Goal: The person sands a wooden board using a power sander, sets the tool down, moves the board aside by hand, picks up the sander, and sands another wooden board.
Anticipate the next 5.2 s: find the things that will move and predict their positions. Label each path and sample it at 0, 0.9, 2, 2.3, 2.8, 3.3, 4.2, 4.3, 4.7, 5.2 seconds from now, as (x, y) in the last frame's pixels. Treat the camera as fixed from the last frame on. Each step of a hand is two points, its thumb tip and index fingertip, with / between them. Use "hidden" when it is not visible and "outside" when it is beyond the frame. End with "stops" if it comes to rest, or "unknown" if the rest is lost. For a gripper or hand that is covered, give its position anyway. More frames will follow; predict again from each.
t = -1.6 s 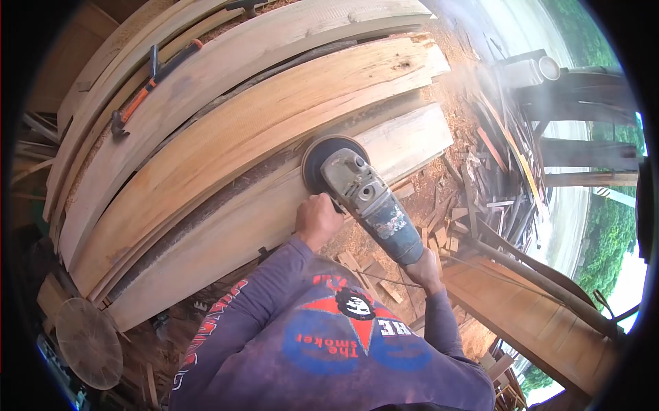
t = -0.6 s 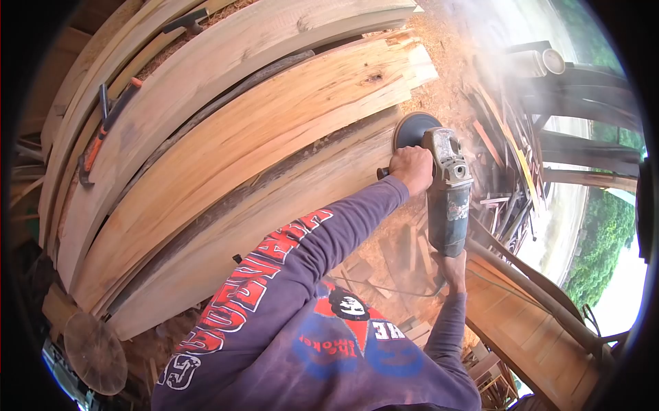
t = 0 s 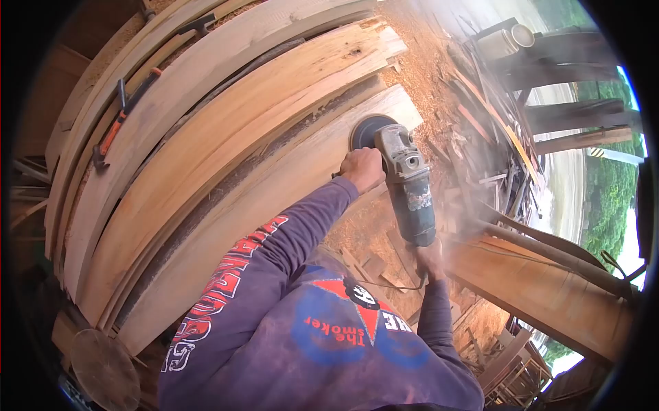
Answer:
blue-gray power disc sander: (408, 182) (282, 271) (424, 184) (440, 164) (437, 151) (328, 231) (211, 319) (218, 314) (292, 273) (353, 222)
left hand: (376, 173)/(370, 168) (248, 281)/(245, 276) (395, 171)/(389, 168) (415, 148)/(410, 146) (410, 141)/(407, 137) (298, 242)/(287, 237) (198, 333)/(196, 329) (202, 327)/(201, 324) (258, 281)/(253, 274) (326, 221)/(313, 212)
right hand: (411, 245)/(416, 237) (317, 313)/(322, 305) (418, 248)/(424, 241) (434, 227)/(439, 221) (436, 218)/(438, 216) (359, 281)/(364, 271) (262, 344)/(264, 331) (271, 344)/(275, 332) (325, 324)/(331, 316) (366, 288)/(371, 279)

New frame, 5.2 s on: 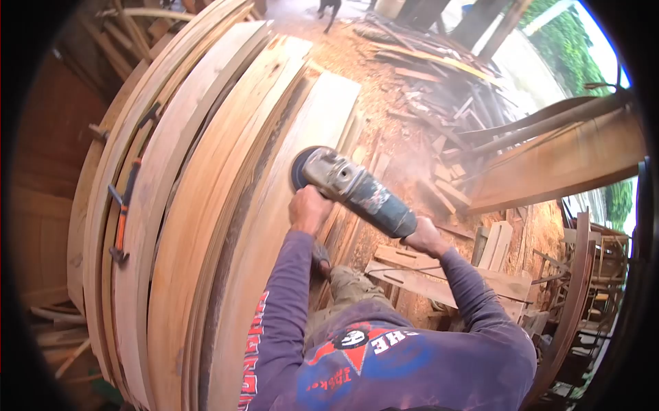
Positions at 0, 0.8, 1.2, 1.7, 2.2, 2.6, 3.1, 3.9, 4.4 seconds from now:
blue-gray power disc sander: (354, 187) (254, 367) (244, 390) (274, 315) (310, 234) (272, 333) outside (253, 376) (266, 364)
left hand: (330, 198)/(317, 199) (245, 385)/(243, 383) (244, 403)/(244, 403) (257, 341)/(255, 340) (276, 251)/(279, 249) (259, 358)/(257, 357) outside (247, 396)/(247, 394) (262, 390)/(259, 389)
right hand: (403, 239)/(402, 230) (302, 379)/(300, 369) (284, 389)/(275, 374) (330, 335)/(334, 322) (370, 275)/(374, 273) (331, 344)/(335, 329) outside/(259, 405) (305, 385)/(307, 375) (324, 365)/(329, 353)

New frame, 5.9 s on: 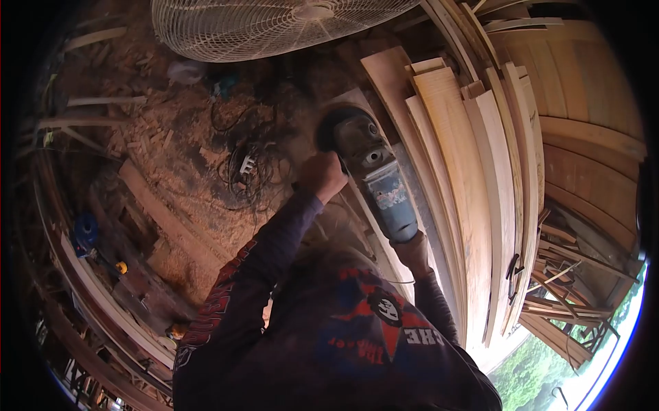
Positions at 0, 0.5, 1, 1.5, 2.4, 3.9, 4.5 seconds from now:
blue-gray power disc sander: (375, 173) (368, 184) (383, 248) (399, 282) (379, 198) (354, 239) (357, 248)
left hand: (338, 171)/(331, 166) (331, 185)/(323, 181) (356, 252)/(348, 246) (380, 272)/(378, 266) (351, 175)/(350, 164) (343, 221)/(341, 211) (340, 229)/(337, 217)
right hand: (392, 239)/(401, 234) (388, 246)/(396, 238) (393, 295)/(400, 288) (375, 305)/(379, 302) (351, 263)/(361, 262) (317, 292)/(322, 291) (330, 303)/(337, 301)

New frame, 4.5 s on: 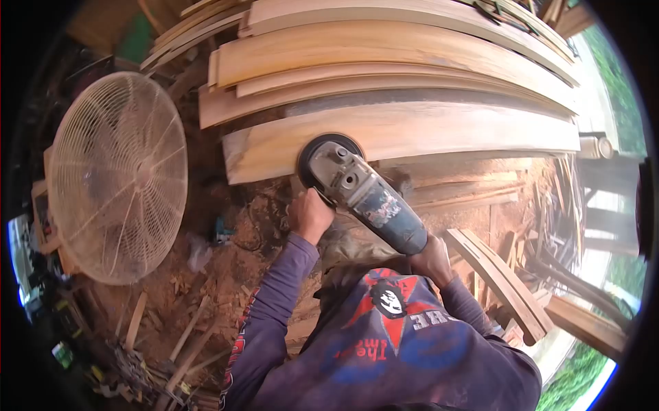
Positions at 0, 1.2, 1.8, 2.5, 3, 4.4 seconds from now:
blue-gray power disc sander: (360, 192) (534, 186) (449, 187) (521, 184) (567, 181) (298, 153)
left hand: (327, 203)/(316, 200) (523, 161)/(521, 162) (429, 176)/(417, 169) (510, 167)/(505, 162) (562, 159)/(560, 159) (268, 177)/(266, 177)
right hand: (408, 247)/(415, 237) (516, 235)/(517, 236) (460, 248)/(463, 241) (512, 236)/(512, 234) (554, 217)/(555, 219) (365, 201)/(369, 190)

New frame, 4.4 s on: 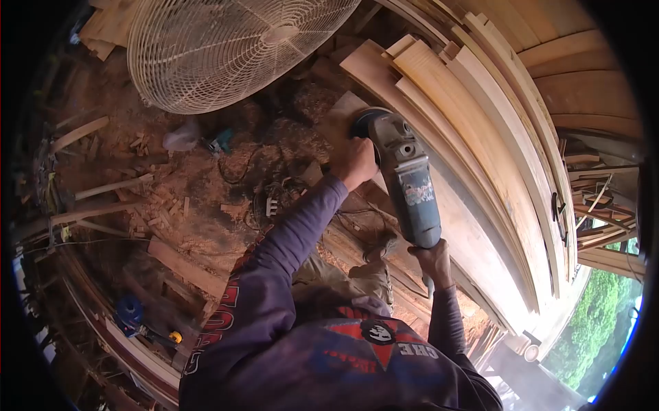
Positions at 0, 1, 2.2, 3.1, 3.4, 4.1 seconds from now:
blue-gray power disc sander: (408, 173) (382, 150) (445, 262) (499, 318) (509, 327) (517, 344)
left hand: (370, 162)/(365, 159) (349, 142)/(343, 138) (440, 244)/(437, 235) (505, 305)/(504, 298) (513, 316)/(514, 307) (522, 335)/(523, 330)
right hand: (413, 247)/(418, 242) (399, 227)/(407, 223) (414, 313)/(416, 311) (477, 345)/(475, 345) (487, 349)/(486, 349) (500, 359)/(498, 360)

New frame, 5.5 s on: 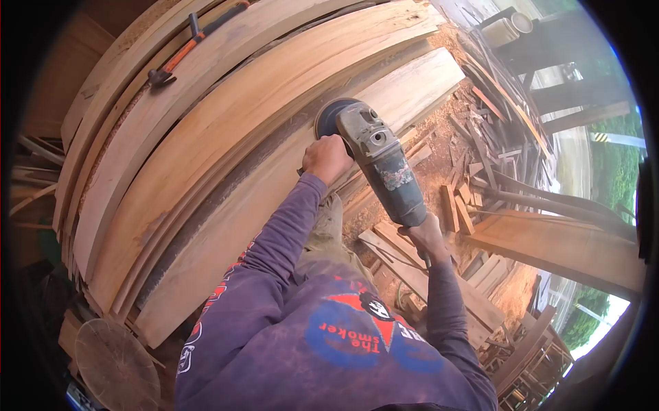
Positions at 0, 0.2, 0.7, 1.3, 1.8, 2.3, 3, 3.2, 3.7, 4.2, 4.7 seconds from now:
blue-gray power disc sander: (381, 157) (344, 192) (301, 256) (223, 315) (238, 339) (307, 407) outside outside outside outside hidden
long pale sanded wooden board: (280, 180) (280, 180) (280, 180) (280, 180) (280, 180) (280, 180) (280, 180) (280, 180) (280, 180) (243, 197) (273, 207)
left hand: (347, 158)/(338, 154) (303, 202)/(296, 198) (251, 269)/(250, 262) (200, 309)/(201, 305) (205, 323)/(203, 324) (301, 397)/(299, 392) outside/(316, 407) outside/(324, 408) (263, 348)/(261, 343) (182, 293)/(161, 276) (173, 311)/(165, 300)
right hand: (402, 228)/(405, 218) (374, 255)/(379, 246) (326, 317)/(329, 308) (253, 361)/(261, 352) (255, 372)/(260, 365) outside outside outside (282, 389)/(286, 390) (278, 296)/(297, 286) (240, 277)/(241, 273)

